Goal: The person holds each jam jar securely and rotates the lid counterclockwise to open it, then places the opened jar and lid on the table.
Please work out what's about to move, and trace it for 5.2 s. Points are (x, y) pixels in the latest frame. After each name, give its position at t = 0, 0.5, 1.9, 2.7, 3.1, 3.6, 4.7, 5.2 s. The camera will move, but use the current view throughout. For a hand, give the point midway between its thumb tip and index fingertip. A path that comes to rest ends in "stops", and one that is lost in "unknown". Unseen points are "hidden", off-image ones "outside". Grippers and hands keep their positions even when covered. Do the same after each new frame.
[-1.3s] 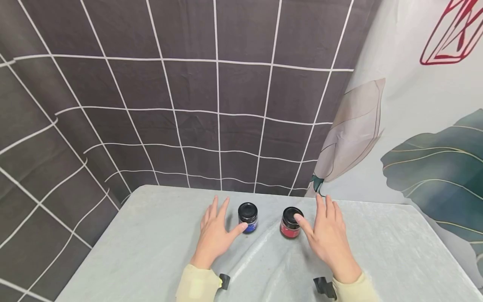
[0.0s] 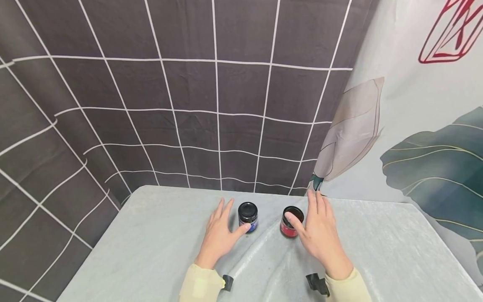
right hand: (303, 202) (296, 204) (281, 207) (272, 207) (268, 206) (263, 205) (254, 208) (252, 209)

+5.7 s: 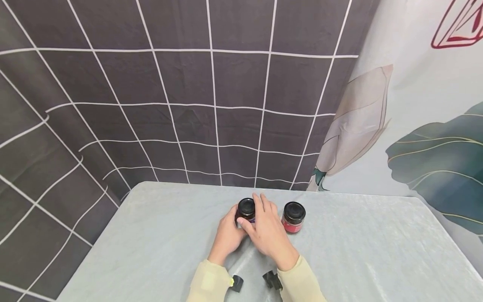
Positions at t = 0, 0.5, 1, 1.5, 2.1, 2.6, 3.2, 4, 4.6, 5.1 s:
black jar lid: (247, 206) (246, 207) (246, 207) (248, 206) (249, 206) (252, 206) (255, 208) stops

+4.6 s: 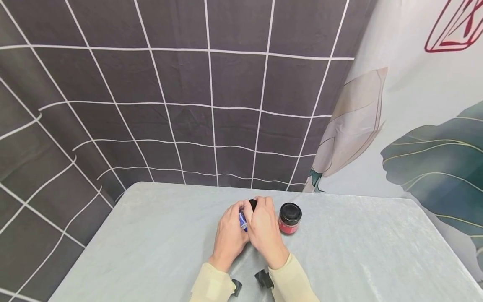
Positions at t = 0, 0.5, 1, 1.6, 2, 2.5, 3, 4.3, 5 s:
right hand: (254, 203) (252, 203) (250, 203) (249, 205) (248, 205) (247, 206) (246, 206) (245, 206) (243, 208)

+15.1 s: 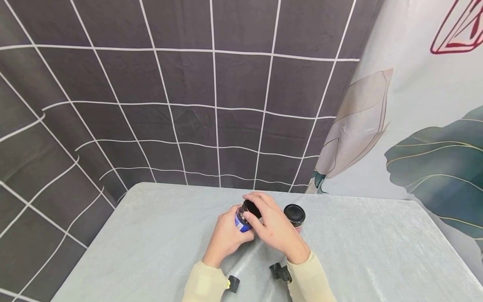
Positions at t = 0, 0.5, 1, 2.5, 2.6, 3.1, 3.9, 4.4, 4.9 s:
blue-labeled glass jam jar: (244, 219) (243, 218) (243, 217) (239, 214) (239, 214) (237, 211) (235, 210) stops
left hand: (253, 222) (253, 221) (251, 220) (247, 215) (246, 215) (241, 212) stops

